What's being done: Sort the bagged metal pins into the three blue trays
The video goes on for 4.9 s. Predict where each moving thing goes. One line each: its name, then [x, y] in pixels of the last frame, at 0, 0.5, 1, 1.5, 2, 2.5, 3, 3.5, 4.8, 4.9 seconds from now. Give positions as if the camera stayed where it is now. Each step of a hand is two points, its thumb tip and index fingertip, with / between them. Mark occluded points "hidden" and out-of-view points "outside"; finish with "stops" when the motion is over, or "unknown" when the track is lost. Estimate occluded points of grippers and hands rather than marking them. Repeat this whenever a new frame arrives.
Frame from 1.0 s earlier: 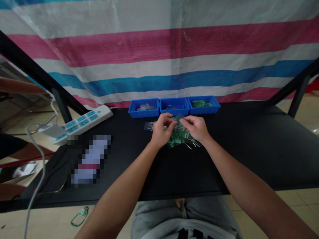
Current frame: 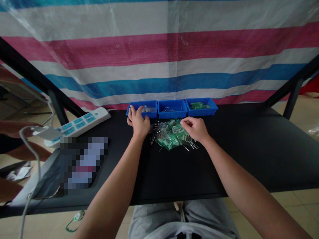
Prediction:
clear bag of metal pins: hidden [162, 126] [163, 126] [174, 121] [176, 123] [178, 123] [150, 107] [144, 109] stops
left hand: [146, 117]/[143, 107] [155, 126]/[160, 122] [160, 127]/[163, 122] [172, 126]/[174, 122] [173, 128]/[168, 112] [175, 127]/[175, 120] [156, 116]/[149, 106] [155, 120]/[154, 114] [176, 125]/[175, 130] [178, 125]/[176, 131]
right hand: [181, 123]/[181, 125] [183, 123]/[182, 125] [183, 123]/[182, 125] [178, 127]/[175, 120] [180, 121]/[180, 128] [183, 116]/[180, 122] [181, 120]/[180, 122] [182, 123]/[180, 121] [178, 125]/[175, 124] [178, 124]/[175, 124]

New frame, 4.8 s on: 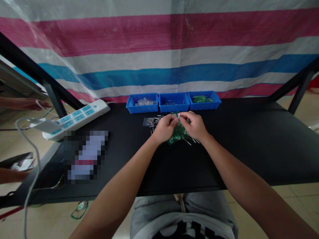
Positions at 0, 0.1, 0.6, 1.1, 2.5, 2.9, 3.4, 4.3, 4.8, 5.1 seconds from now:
loose metal pin: hidden hidden hidden hidden hidden hidden hidden [178, 115] [179, 116] [183, 107]
left hand: [178, 119]/[177, 123] [180, 119]/[177, 125] [178, 115]/[176, 120] [174, 116]/[173, 121] [158, 118]/[161, 114] [159, 119]/[160, 119] [172, 119]/[174, 120] [174, 118]/[175, 119] [174, 117]/[174, 123] [166, 112]/[167, 110]
right hand: [179, 118]/[176, 118] [180, 118]/[176, 118] [179, 117]/[179, 117] [178, 119]/[179, 123] [187, 111]/[186, 114] [187, 112]/[186, 115] [180, 116]/[180, 122] [181, 115]/[182, 123] [179, 117]/[181, 122] [187, 108]/[186, 116]

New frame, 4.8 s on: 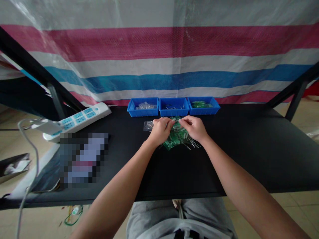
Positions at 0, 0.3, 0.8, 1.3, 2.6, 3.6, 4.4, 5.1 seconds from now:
loose metal pin: [179, 120] [183, 112] hidden hidden hidden hidden hidden hidden
loose metal pin: hidden hidden hidden hidden hidden [178, 120] [184, 111] hidden
left hand: [174, 122]/[174, 127] [167, 116]/[167, 115] [156, 117]/[159, 114] [160, 120]/[161, 118] [170, 122]/[170, 123] [172, 121]/[174, 121] [159, 119]/[162, 115] [166, 127]/[168, 126]
right hand: [179, 121]/[181, 127] [186, 113]/[186, 121] [188, 112]/[188, 113] [187, 118]/[185, 119] [183, 117]/[182, 125] [179, 120]/[181, 125] [191, 110]/[190, 111] [183, 123]/[182, 121]

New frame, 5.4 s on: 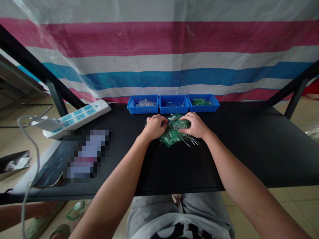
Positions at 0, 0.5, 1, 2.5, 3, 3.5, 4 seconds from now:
green bag of metal pins: [181, 124] [182, 120] [176, 119] [211, 99] [202, 102] stops
left hand: [166, 123]/[168, 124] [174, 122]/[174, 120] [170, 121]/[174, 120] [165, 115]/[161, 108] [165, 116]/[163, 110] [162, 119]/[166, 116] [173, 126]/[170, 123]
right hand: [179, 130]/[180, 121] [183, 120]/[185, 116] [178, 124]/[181, 124] [210, 105]/[212, 100] [203, 109]/[208, 104] [186, 117]/[184, 117] [179, 124]/[178, 117]

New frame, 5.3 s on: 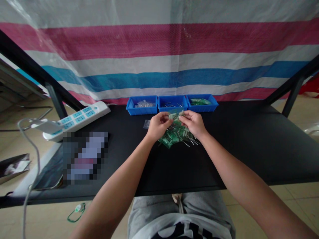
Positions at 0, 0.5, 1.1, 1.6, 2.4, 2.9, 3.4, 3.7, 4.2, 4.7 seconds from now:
green bag of metal pins: [176, 118] [176, 119] [175, 117] [198, 100] stops
left hand: [173, 120]/[171, 117] [166, 119]/[171, 121] [170, 117]/[165, 108] [162, 114]/[161, 110] [163, 116]/[164, 113] [164, 121]/[167, 117] [173, 126]/[173, 120] [172, 124]/[173, 120] [168, 121]/[172, 122] [164, 122]/[170, 121]
right hand: [179, 117]/[179, 117] [178, 119]/[179, 121] [181, 120]/[180, 120] [195, 112]/[199, 100] [191, 115]/[193, 102] [180, 123]/[181, 115] [182, 120]/[181, 113] [185, 113]/[187, 110] [177, 123]/[178, 115] [179, 122]/[173, 120]

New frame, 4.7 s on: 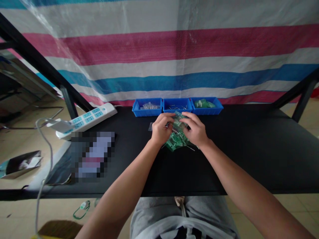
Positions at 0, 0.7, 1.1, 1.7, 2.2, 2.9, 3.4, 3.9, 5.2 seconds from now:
green bag of metal pins: [178, 121] [180, 118] [201, 101] [202, 103] [201, 104] [201, 104] [201, 104] [201, 104] hidden
green bag of metal pins: hidden hidden [179, 122] [179, 122] [179, 122] [179, 122] [181, 121] [178, 122] [201, 102]
left hand: [169, 124]/[174, 124] [176, 120]/[170, 114] [166, 115]/[164, 111] [168, 117]/[167, 114] [168, 117]/[168, 115] [170, 126]/[174, 122] [172, 123]/[174, 121] [174, 122]/[174, 119] [169, 116]/[168, 112]
right hand: [184, 124]/[177, 122] [186, 120]/[184, 120] [200, 111]/[204, 102] [199, 112]/[208, 100] [197, 114]/[201, 105] [184, 125]/[180, 119] [188, 116]/[186, 117] [181, 122]/[182, 121] [203, 110]/[203, 104]

